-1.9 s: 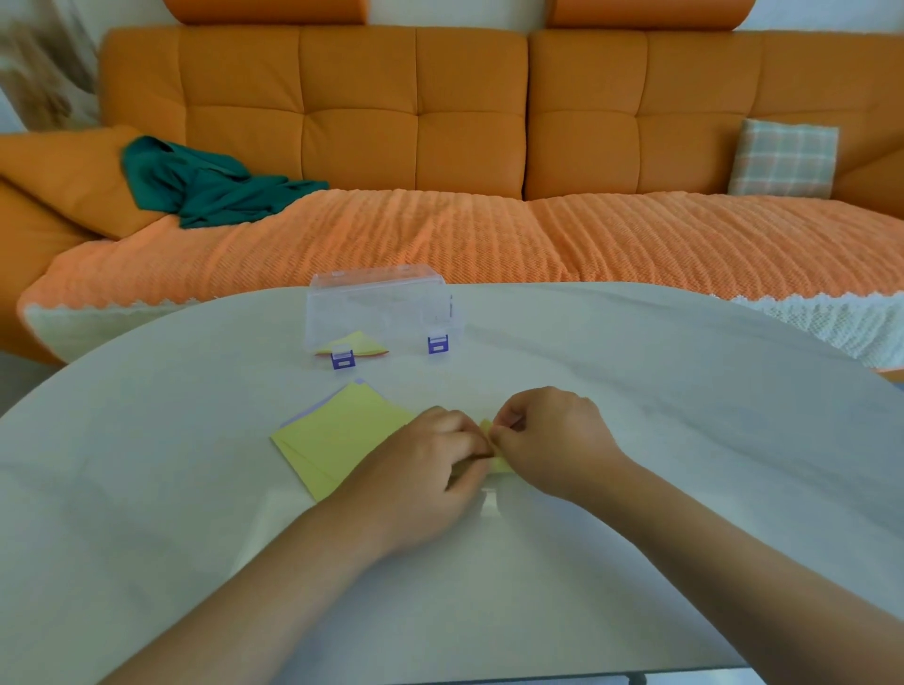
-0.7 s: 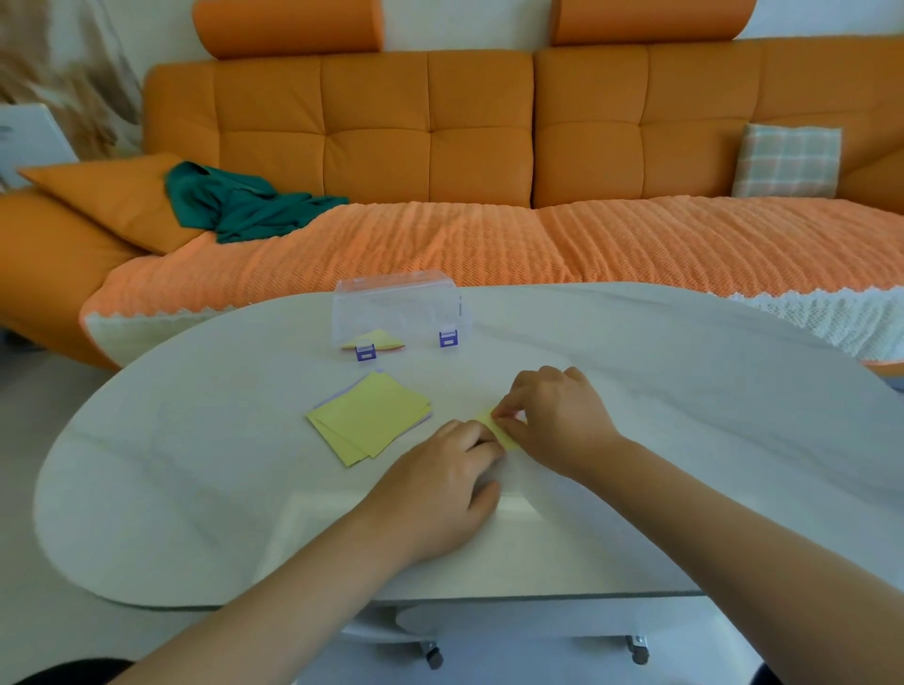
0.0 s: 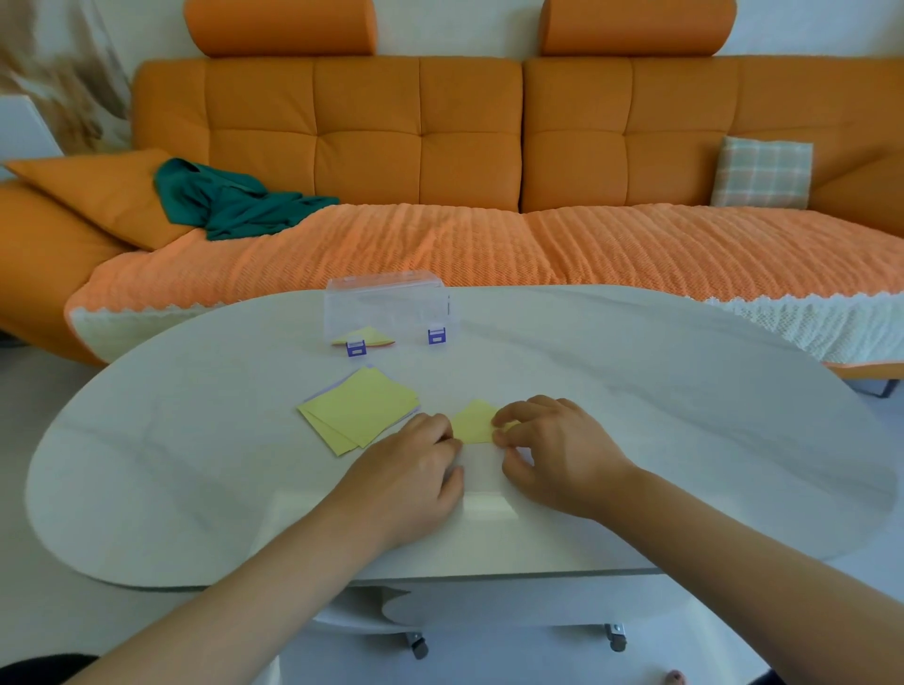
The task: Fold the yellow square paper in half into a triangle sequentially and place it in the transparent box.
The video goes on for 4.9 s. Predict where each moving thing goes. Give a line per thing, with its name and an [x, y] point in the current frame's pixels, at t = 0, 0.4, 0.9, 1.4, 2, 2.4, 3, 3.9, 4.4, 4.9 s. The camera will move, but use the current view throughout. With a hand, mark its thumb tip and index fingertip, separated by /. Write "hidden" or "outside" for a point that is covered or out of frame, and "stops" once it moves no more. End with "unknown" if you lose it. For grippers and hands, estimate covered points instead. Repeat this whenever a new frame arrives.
yellow square paper: [476, 425] [471, 427] [463, 417] [483, 424] [486, 427] [473, 415] [470, 403] [443, 389] [456, 399] [476, 392]
left hand: [461, 456]/[456, 453] [425, 450]/[421, 462] [477, 453]/[487, 430] [488, 463]/[498, 432] [468, 431]/[475, 427] [464, 423]/[475, 407] [455, 393]/[459, 395] [425, 376]/[422, 385] [442, 382]/[440, 390] [406, 361]/[413, 375]
right hand: [507, 448]/[499, 452] [510, 449]/[496, 451] [490, 445]/[469, 441] [534, 436]/[526, 441] [498, 443]/[492, 414] [493, 418]/[487, 413] [487, 392]/[483, 399] [492, 361]/[484, 358] [466, 377]/[462, 384] [493, 365]/[484, 353]

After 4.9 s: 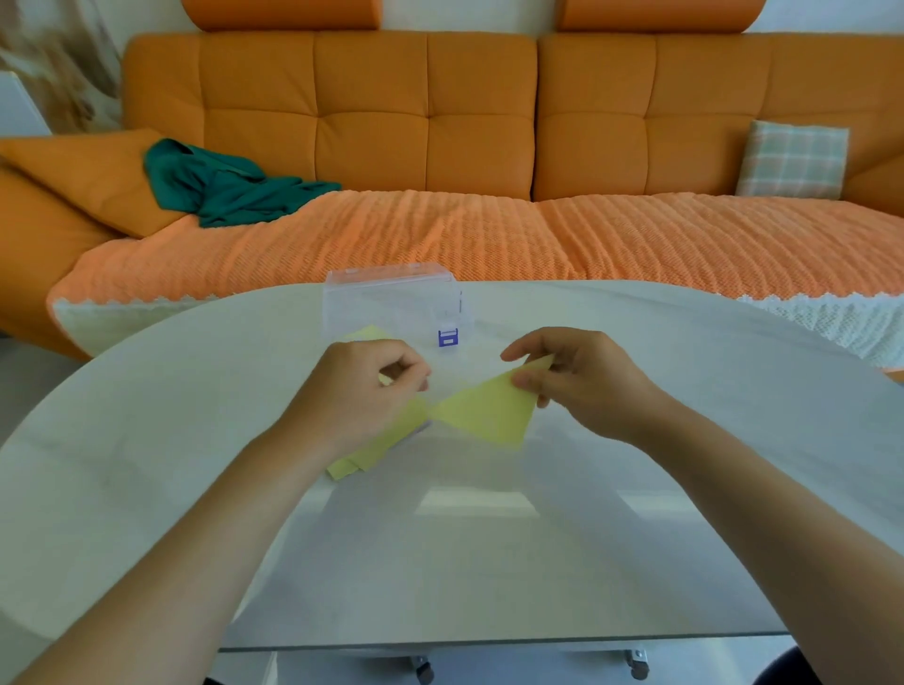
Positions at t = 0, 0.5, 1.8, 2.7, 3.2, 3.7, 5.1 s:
yellow square paper: [497, 408] [468, 395] [478, 400] [482, 401] [503, 414] [506, 457] [526, 446]
left hand: [416, 372]/[425, 388] [455, 391]/[461, 392] [451, 373]/[461, 372] [477, 386]/[490, 381] [470, 397]/[480, 384] [477, 442]/[482, 444] [512, 488]/[530, 460]
right hand: [517, 377]/[507, 363] [529, 381]/[498, 334] [486, 419]/[476, 392] [481, 400]/[497, 385] [507, 399]/[511, 408] [502, 436]/[515, 439] [542, 420]/[529, 420]

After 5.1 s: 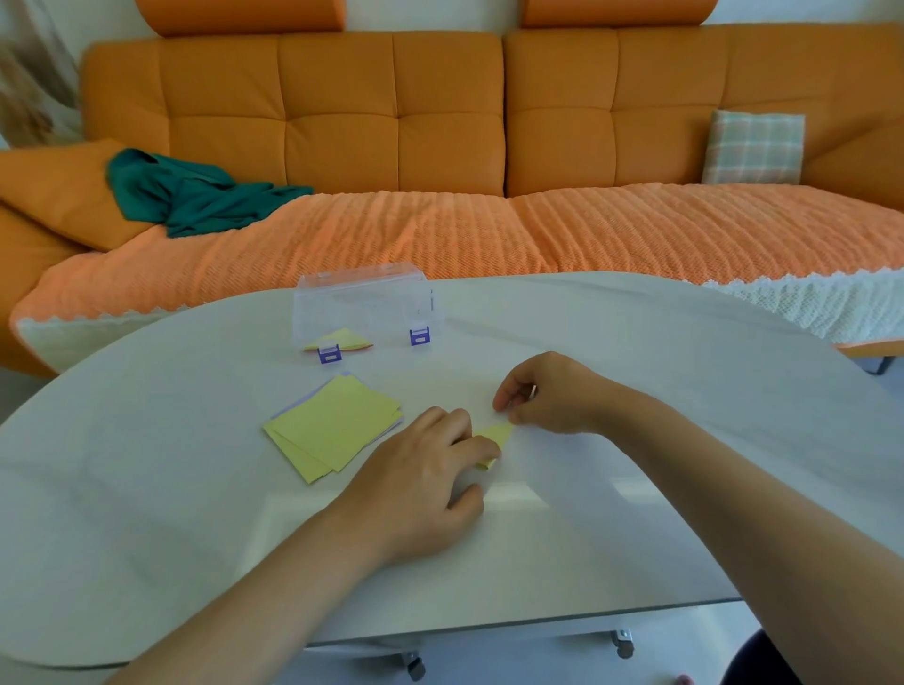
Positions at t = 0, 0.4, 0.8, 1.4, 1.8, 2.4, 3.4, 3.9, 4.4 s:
yellow square paper: [496, 438] [487, 447] [484, 449] [480, 448] [467, 433] [461, 442] [452, 394] [447, 402] [482, 363]
left hand: [480, 479]/[500, 451] [491, 473]/[503, 446] [477, 503]/[497, 474] [489, 453]/[484, 444] [452, 400]/[466, 417] [455, 406]/[461, 413] [401, 382]/[411, 394] [432, 382]/[441, 396] [418, 401]/[424, 414]
right hand: [512, 412]/[498, 412] [493, 432]/[496, 412] [490, 435]/[493, 411] [490, 431]/[486, 421] [484, 408]/[483, 415] [467, 403]/[466, 412] [472, 376]/[478, 390] [460, 379]/[460, 388] [493, 328]/[489, 338]

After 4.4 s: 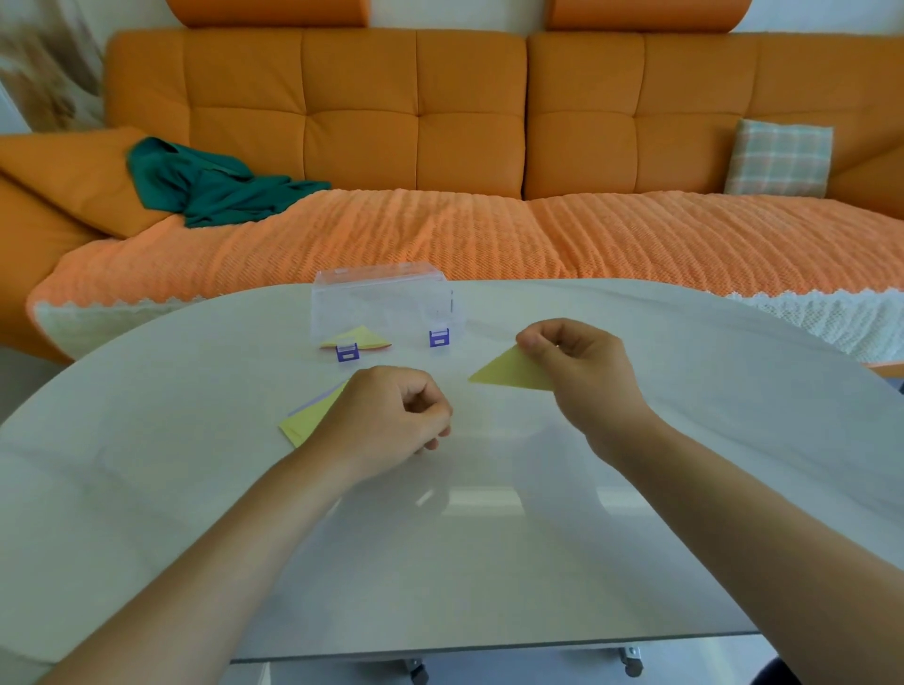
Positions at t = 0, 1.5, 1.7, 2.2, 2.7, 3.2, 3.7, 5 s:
yellow square paper: [511, 370] [357, 328] [350, 330] [344, 334] stops
yellow square paper: [311, 419] [311, 419] [311, 419] [311, 419] [316, 419] [324, 388] [423, 364] [478, 398]
left hand: [441, 406]/[447, 419] [315, 361]/[316, 318] [312, 358]/[314, 316] [283, 349]/[294, 334] [345, 419]/[331, 383] [330, 357]/[330, 356] [411, 368]/[412, 369] [466, 382]/[485, 382]
right hand: [522, 333]/[517, 345] [361, 314]/[369, 316] [359, 319]/[373, 313] [367, 301]/[341, 315] [352, 409]/[363, 395] [384, 353]/[383, 341] [458, 407]/[462, 394] [482, 376]/[487, 388]

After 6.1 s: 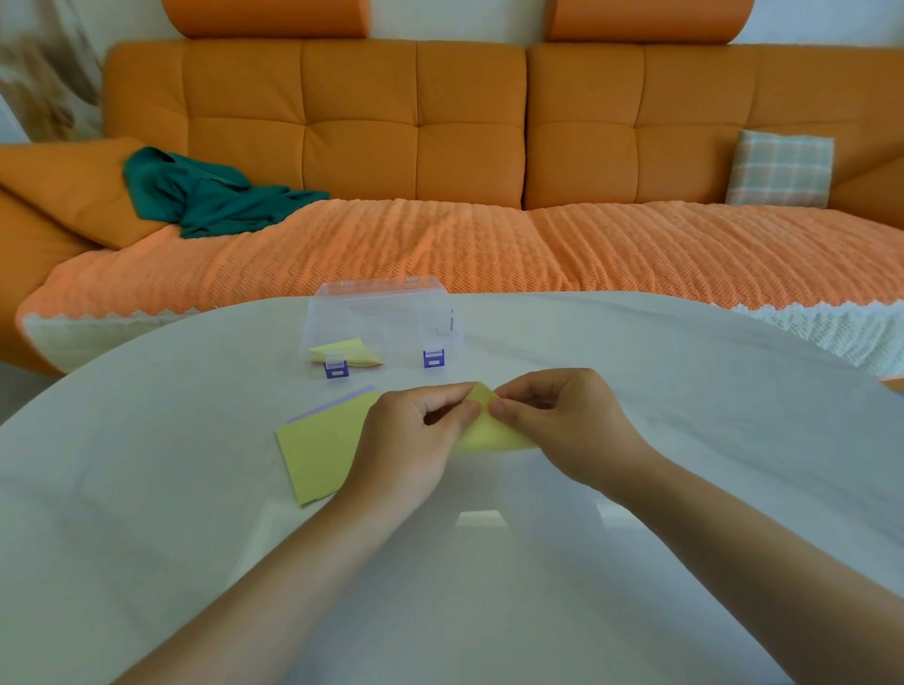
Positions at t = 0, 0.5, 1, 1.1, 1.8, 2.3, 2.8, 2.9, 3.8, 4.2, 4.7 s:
yellow square paper: [484, 425] [483, 431] [499, 463] [500, 465] [499, 475] [514, 480] [498, 473] [496, 472] [488, 478] [485, 481] [483, 466]
left hand: [474, 399]/[484, 380] [477, 402]/[482, 376] [480, 430]/[490, 410] [472, 436]/[477, 411] [483, 477]/[509, 458] [494, 526]/[495, 505] [505, 536]/[507, 496] [504, 539]/[506, 498] [448, 515]/[443, 524] [381, 556]/[388, 568] [496, 523]/[493, 499]
right hand: [492, 398]/[486, 405] [496, 398]/[476, 413] [494, 425]/[494, 441] [498, 433]/[496, 445] [489, 440]/[480, 445] [498, 446]/[492, 453] [500, 440]/[489, 446] [500, 446]/[486, 447] [552, 534]/[533, 525] [552, 531]/[531, 527] [531, 517]/[501, 499]

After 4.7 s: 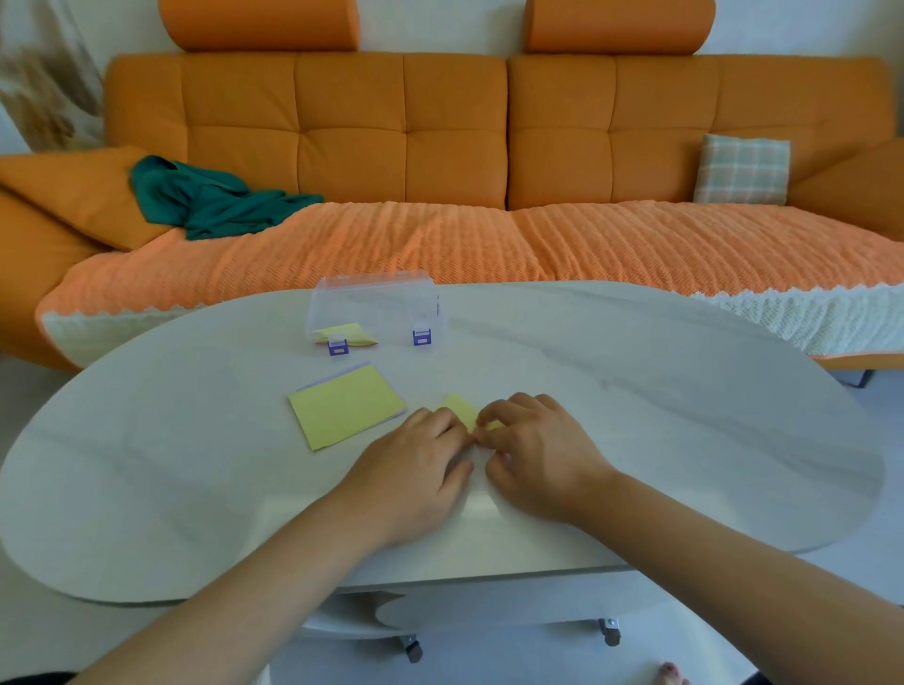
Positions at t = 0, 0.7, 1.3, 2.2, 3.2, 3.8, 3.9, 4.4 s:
yellow square paper: [462, 415] [477, 421] [475, 415] [463, 408] [460, 403] [484, 380] [480, 399] [458, 386]
left hand: [472, 455]/[470, 442] [465, 439]/[475, 424] [466, 431]/[468, 412] [458, 378]/[453, 396] [453, 375]/[456, 377] [392, 370]/[394, 386] [416, 364]/[428, 374] [447, 377]/[451, 382]
right hand: [501, 452]/[478, 443] [524, 435]/[517, 427] [482, 421]/[469, 395] [476, 381]/[466, 382] [471, 372]/[471, 380] [505, 347]/[504, 354] [496, 361]/[491, 359] [493, 363]/[467, 339]

